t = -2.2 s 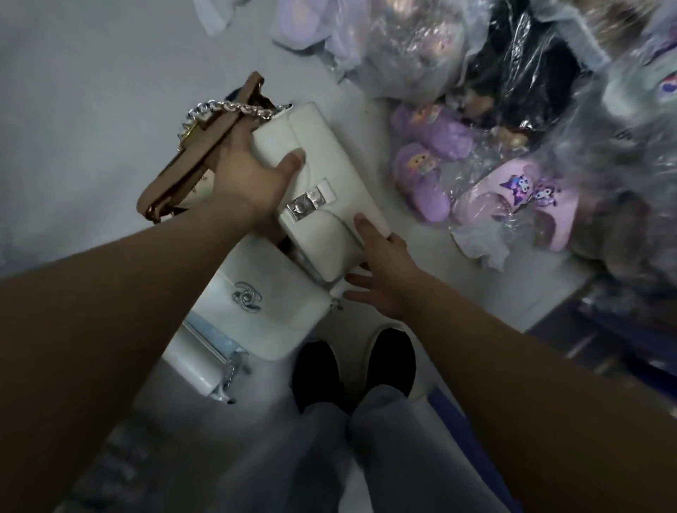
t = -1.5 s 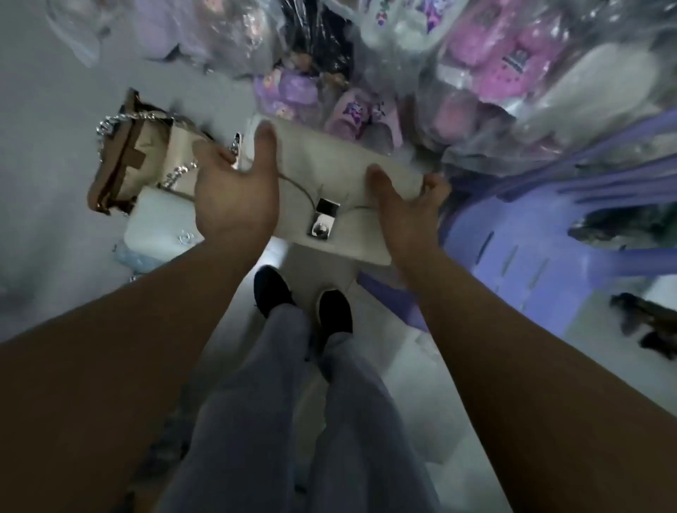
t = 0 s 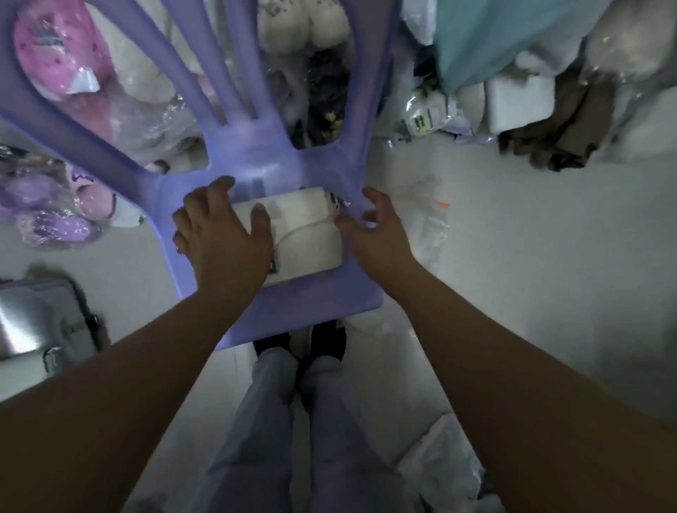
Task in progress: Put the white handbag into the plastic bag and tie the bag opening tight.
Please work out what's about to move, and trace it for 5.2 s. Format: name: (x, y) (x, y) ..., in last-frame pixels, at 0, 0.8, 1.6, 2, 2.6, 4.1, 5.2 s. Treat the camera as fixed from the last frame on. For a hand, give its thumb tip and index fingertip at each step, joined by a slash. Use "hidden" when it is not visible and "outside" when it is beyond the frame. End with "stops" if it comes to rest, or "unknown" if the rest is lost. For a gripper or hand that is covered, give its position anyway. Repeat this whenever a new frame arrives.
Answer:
white handbag with silver clasp: (288, 235) (289, 244) (289, 244) (289, 244) (289, 244) (268, 241) (286, 277)
clear plastic bag: (410, 238) (410, 238) (396, 252) (416, 264) (347, 216) outside (58, 248)
left hand: (258, 209)/(229, 183) (424, 289)/(415, 280) (390, 283)/(386, 284) (423, 273)/(399, 276) (356, 178)/(329, 172) (37, 278)/(42, 212) (186, 173)/(157, 198)
right hand: (336, 210)/(362, 188) (433, 286)/(437, 282) (414, 286)/(410, 283) (449, 298)/(463, 293) (456, 185)/(424, 203) (235, 269)/(219, 192) (217, 258)/(196, 179)

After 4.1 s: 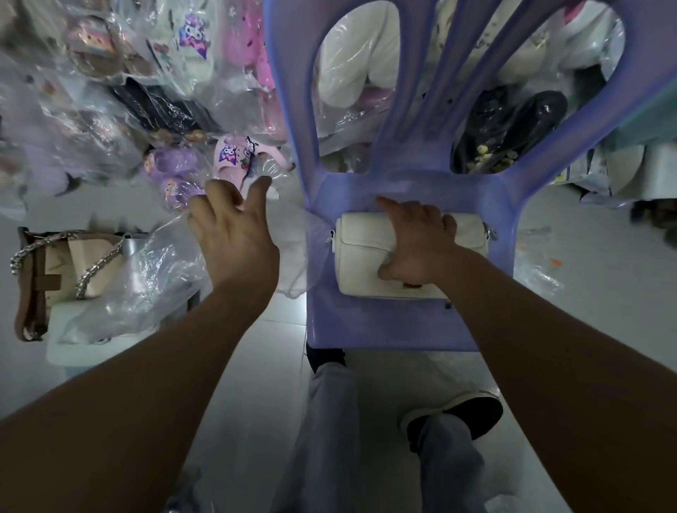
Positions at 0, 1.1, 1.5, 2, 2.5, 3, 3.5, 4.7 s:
white handbag with silver clasp: (402, 255) (447, 296) (459, 247) (447, 214) (452, 214) (448, 219) (442, 218) (422, 229)
clear plastic bag: (175, 270) (282, 217) (431, 139) (462, 135) (454, 157) (446, 165) (442, 174) (421, 204)
left hand: (232, 237)/(252, 181) (444, 173)/(392, 191) (351, 185)/(397, 134) (382, 188)/(412, 149) (400, 218)/(425, 183) (403, 187)/(384, 190) (390, 193)/(392, 205) (373, 201)/(366, 209)
right hand: (378, 274)/(381, 198) (415, 260)/(411, 180) (466, 218)/(521, 162) (467, 213)/(533, 190) (488, 233)/(522, 206) (539, 179)/(532, 195) (528, 208)/(531, 196) (510, 229)/(500, 229)

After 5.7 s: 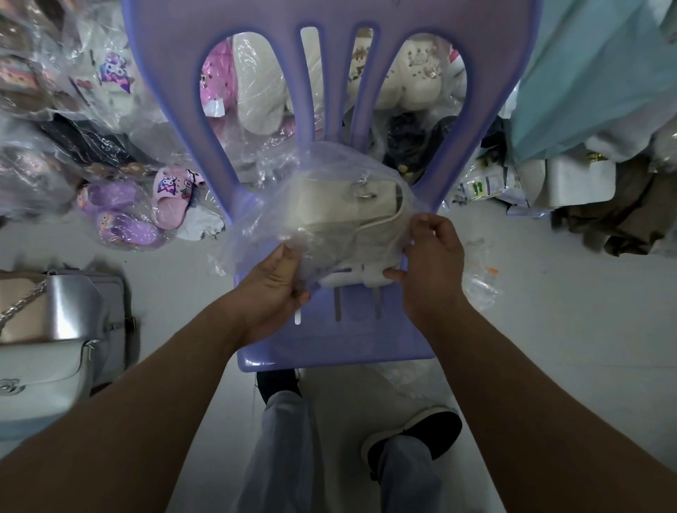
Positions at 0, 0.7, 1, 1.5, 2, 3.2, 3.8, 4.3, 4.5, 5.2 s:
white handbag with silver clasp: (347, 224) (340, 223) (346, 220) (340, 238) (345, 237) (339, 239) (337, 245) stops
clear plastic bag: (326, 212) (327, 209) (330, 203) (316, 205) (319, 201) (312, 213) (310, 203) (315, 220) (318, 209) (328, 219)
left hand: (300, 234)/(324, 247) (301, 251)/(316, 252) (302, 244)/(299, 254) (267, 250)/(275, 240) (278, 248)/(280, 249) (239, 170)/(270, 173) (265, 195)/(317, 200) (283, 280)/(291, 277) (273, 227)/(296, 242) (305, 288)/(307, 281)
right hand: (415, 218)/(408, 220) (395, 213)/(382, 237) (413, 225)/(410, 248) (404, 254)/(390, 225) (414, 248)/(409, 213) (410, 201)/(363, 209) (413, 228)/(393, 235) (411, 231)/(386, 246) (407, 257)/(399, 254) (413, 239)/(412, 217)

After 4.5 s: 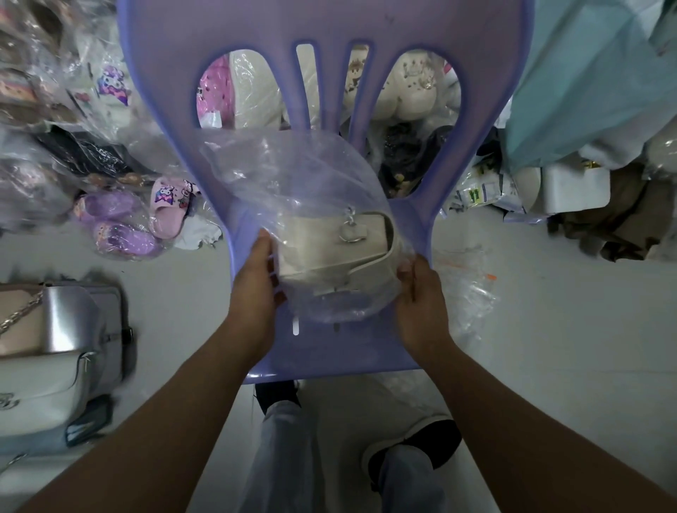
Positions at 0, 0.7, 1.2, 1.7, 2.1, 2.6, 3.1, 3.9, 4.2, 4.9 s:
white handbag with silver clasp: (336, 254) (336, 256) (334, 255) (336, 253) (335, 246) (344, 246) (340, 200) (345, 189) (344, 187) (363, 202)
clear plastic bag: (315, 220) (325, 230) (336, 241) (338, 246) (340, 244) (344, 265) (338, 203) (368, 153) (358, 155) (366, 170)
left hand: (271, 239)/(293, 254) (302, 299)/(305, 292) (299, 283)/(301, 273) (296, 293)/(301, 284) (302, 270)/(316, 275) (294, 217)/(330, 236) (281, 135)/(278, 153) (147, 9)/outside (291, 90)/(262, 99) (270, 117)/(276, 100)
right hand: (404, 267)/(397, 263) (410, 251)/(409, 228) (412, 251)/(401, 239) (386, 269)/(397, 233) (366, 285)/(383, 253) (386, 215)/(405, 234) (372, 170)/(374, 177) (530, 80)/(512, 92) (451, 130)/(454, 92) (483, 110)/(526, 99)

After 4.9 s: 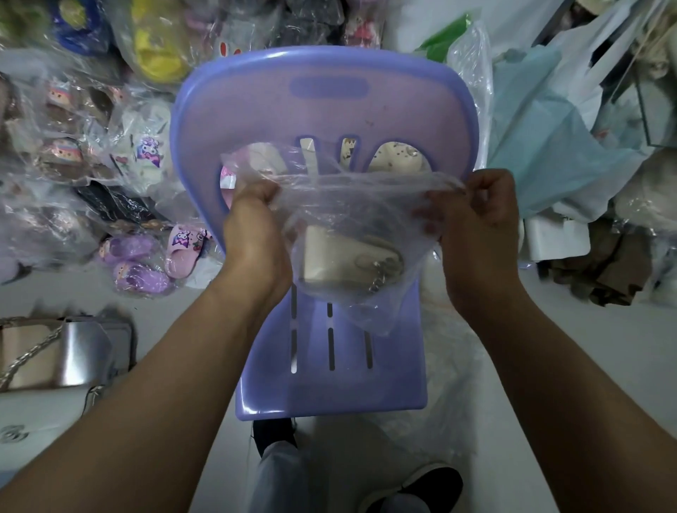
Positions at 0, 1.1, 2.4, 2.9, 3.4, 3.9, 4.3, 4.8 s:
white handbag with silver clasp: (349, 260) (343, 269) (325, 267) (323, 267) (324, 267) (321, 268) (333, 266) (375, 294)
clear plastic bag: (351, 235) (345, 254) (327, 259) (329, 261) (328, 262) (327, 263) (336, 264) (375, 290)
left hand: (277, 193)/(283, 180) (317, 187)/(300, 198) (318, 218)/(316, 210) (322, 207)/(324, 205) (311, 209)/(316, 222) (319, 193)/(318, 214) (285, 196)/(289, 218) (345, 248)/(350, 262)
right hand: (440, 193)/(468, 189) (369, 183)/(349, 192) (329, 184)/(313, 188) (338, 206)/(346, 192) (327, 204)/(343, 209) (344, 224)/(359, 229) (376, 249)/(392, 261) (373, 226)/(433, 245)

